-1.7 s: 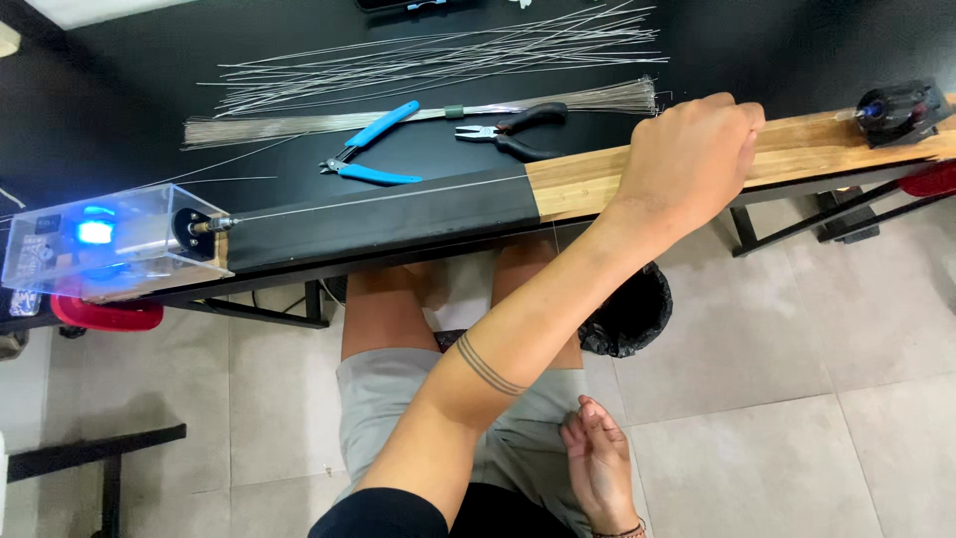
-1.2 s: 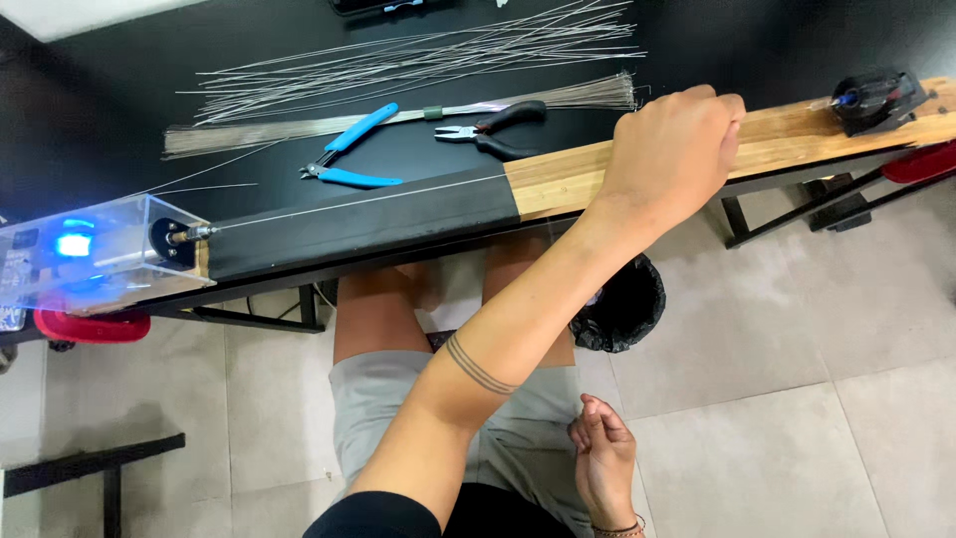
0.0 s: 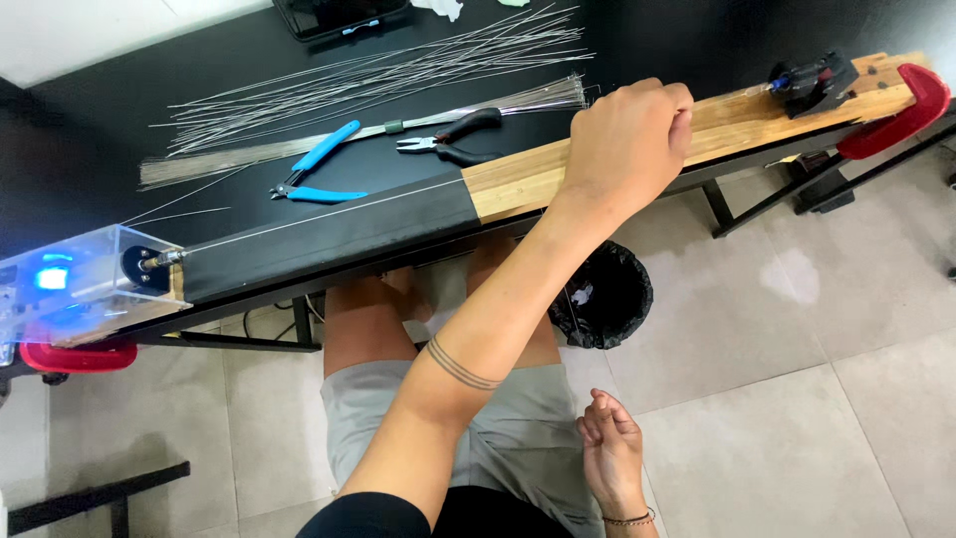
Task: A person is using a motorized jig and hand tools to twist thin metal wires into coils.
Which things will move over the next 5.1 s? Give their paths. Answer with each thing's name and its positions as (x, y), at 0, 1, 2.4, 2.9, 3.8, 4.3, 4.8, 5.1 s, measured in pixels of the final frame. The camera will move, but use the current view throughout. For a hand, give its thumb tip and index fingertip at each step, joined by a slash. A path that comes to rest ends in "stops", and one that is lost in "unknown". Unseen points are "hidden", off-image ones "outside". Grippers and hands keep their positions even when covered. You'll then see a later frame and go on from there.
fine wrapping wire: (577, 317) (591, 315) (601, 272) (612, 263) (637, 251) (650, 240) (660, 232) (669, 226)
left hand: (676, 116)/(673, 133) (677, 112)/(680, 132) (548, 224)/(562, 189) (532, 214)/(543, 161) stops
right hand: (602, 399)/(591, 396) (621, 391)/(610, 390) (636, 382)/(625, 380) (643, 373)/(634, 372) (660, 360)/(651, 361) (670, 353)/(665, 347) (677, 347)/(672, 339) (683, 340)/(677, 333)

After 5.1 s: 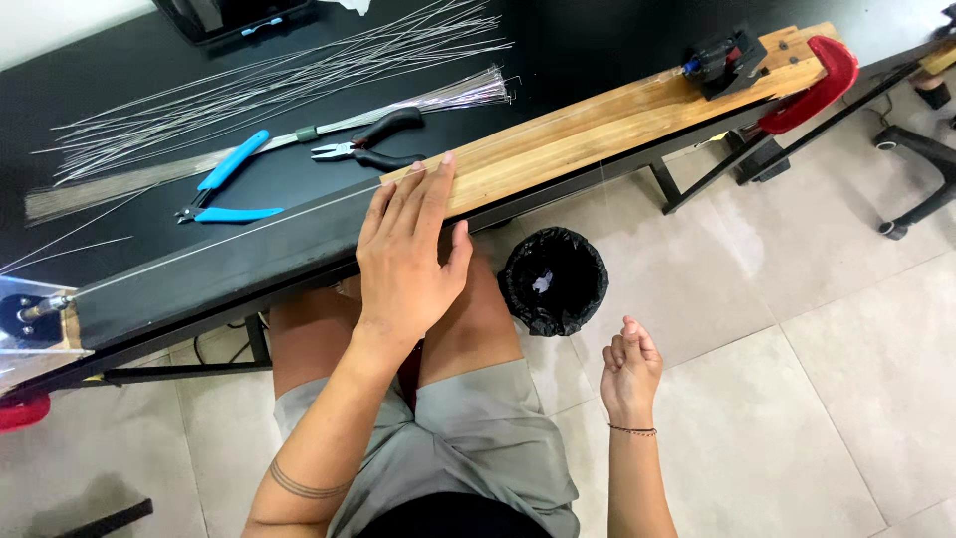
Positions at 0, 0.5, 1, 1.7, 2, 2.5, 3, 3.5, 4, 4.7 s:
blue-handled wire cutters: (220, 191) (220, 191) (220, 191) (220, 191) (220, 191) (220, 191) (220, 191) (215, 212) (511, 256) (642, 146)
long coiled core wire: (375, 187) (375, 187) (375, 187) (375, 187) (375, 187) (375, 187) (375, 187) (375, 187) (375, 187) (412, 213)
fine wrapping wire: (609, 212) (621, 203) (634, 187) (640, 162) (646, 151) (652, 154) hidden hidden hidden hidden
left hand: (459, 221)/(452, 160) (460, 220)/(452, 160) (457, 218)/(451, 159) (462, 213)/(453, 158) (459, 212)/(449, 158) (414, 247)/(391, 193) (212, 316)/(202, 304) (200, 327)/(196, 310) (240, 220)/(225, 175) (639, 82)/(655, 88)
right hand: (632, 325)/(626, 319) (639, 311)/(634, 305) (649, 292)/(644, 284) (656, 230)/(653, 224) (652, 206)/(651, 198) (653, 211)/(652, 202) (630, 137)/(667, 137) (211, 190)/(213, 175) (499, 265)/(510, 232) (647, 115)/(628, 140)

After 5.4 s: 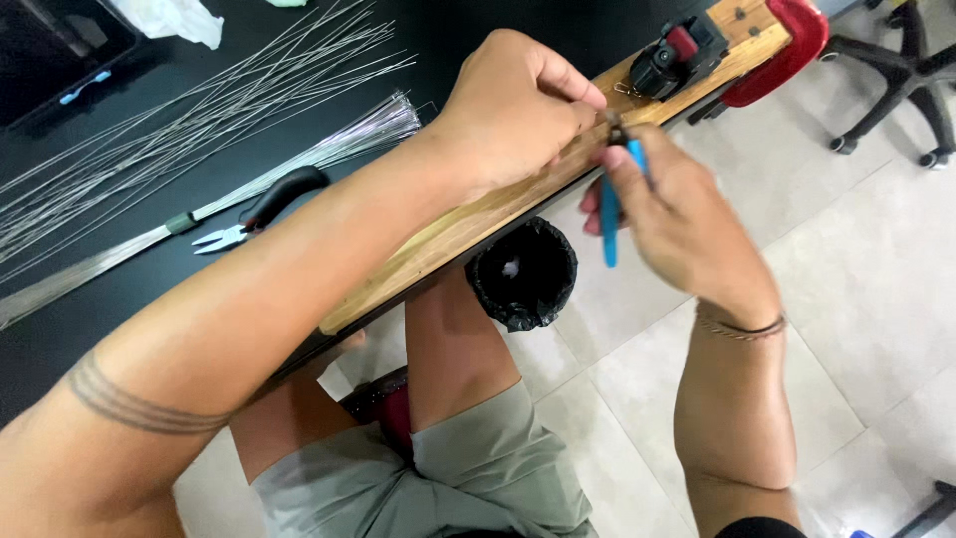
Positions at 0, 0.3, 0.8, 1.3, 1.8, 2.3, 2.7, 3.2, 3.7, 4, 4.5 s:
blue-handled wire cutters: (618, 187) (688, 175) (25, 441) (5, 439) (9, 425) (466, 160) (294, 44) outside outside outside (531, 323)
long coiled core wire: (276, 292) (252, 291) (48, 433) (29, 429) (16, 443) (169, 381) (62, 186) hidden hidden hidden hidden
left hand: (581, 111)/(605, 114) (578, 166)/(560, 150) outside outside outside outside outside outside outside outside unknown
right hand: (614, 152)/(610, 181) (716, 192)/(688, 131) outside/(23, 425) (3, 480)/outside outside (427, 207)/(412, 170) (288, 97)/(264, 70) outside/(17, 536) outside outside (527, 321)/(518, 327)

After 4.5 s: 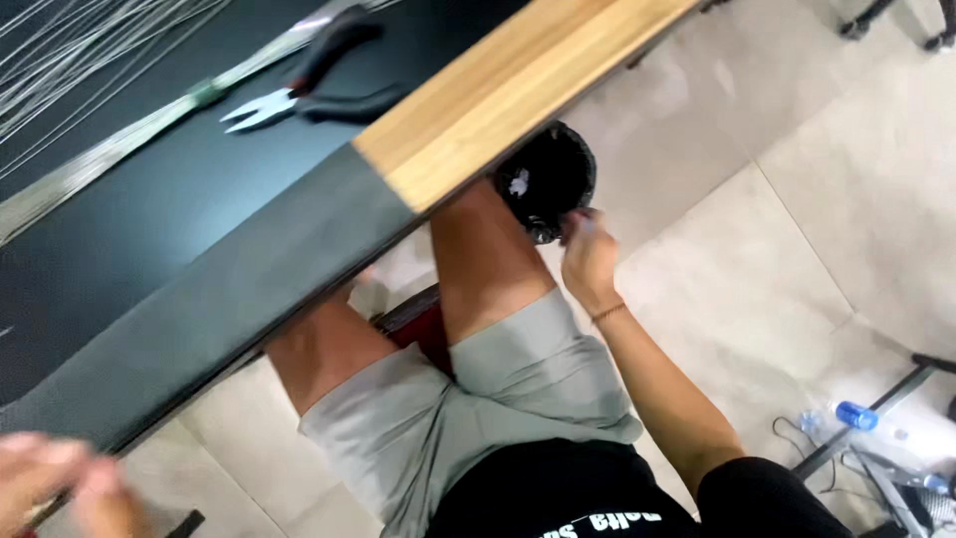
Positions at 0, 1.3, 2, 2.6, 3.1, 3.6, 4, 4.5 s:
blue-handled wire cutters: (586, 229) outside (770, 2) (822, 78) (290, 125) (122, 218) stops
black-handled flat-nose pliers: (311, 90) (311, 90) (311, 90) (311, 90) (311, 90) (285, 95) outside outside
right hand: (585, 225)/(572, 234) outside (763, 4)/(786, 21) (829, 66)/(775, 78) (193, 112)/(238, 120) (250, 82)/(220, 92) outside outside

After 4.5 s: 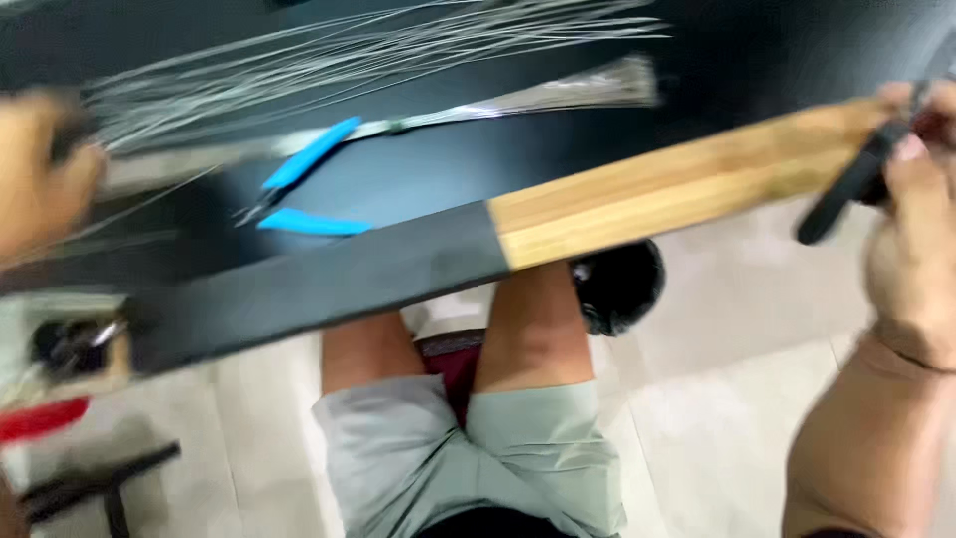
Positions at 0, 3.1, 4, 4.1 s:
black-handled flat-nose pliers: (881, 154) outside (923, 216) (908, 210)
left hand: (120, 96)/(106, 66) (820, 234)/(868, 188) (925, 178)/(922, 168) (932, 171)/(911, 177)
right hand: (952, 151)/(907, 115) outside outside/(938, 191) (936, 167)/(935, 177)

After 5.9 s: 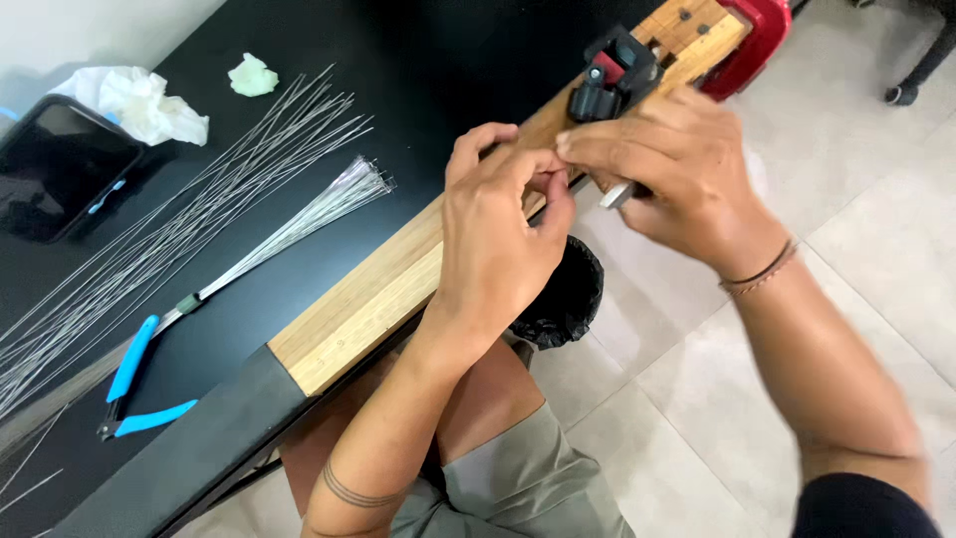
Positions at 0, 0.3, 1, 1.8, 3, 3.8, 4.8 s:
black-handled flat-nose pliers: (627, 191) (593, 207) (615, 196) (606, 190) (610, 188) (605, 185) (396, 279)
straight bare wire strand: (566, 164) (555, 165) (558, 165) (551, 170) (563, 172) (552, 170) (342, 290)
left hand: (553, 177)/(559, 171) (545, 171)/(553, 154) (544, 175)/(565, 181) (546, 183)/(564, 186) (547, 147)/(548, 114) (545, 152)/(541, 121) (254, 401)/(212, 345)
right hand: (605, 138)/(571, 146) (589, 136)/(576, 149) (595, 208)/(573, 151) (581, 206)/(594, 169) (584, 198)/(604, 173) (577, 199)/(594, 178) (415, 293)/(402, 270)

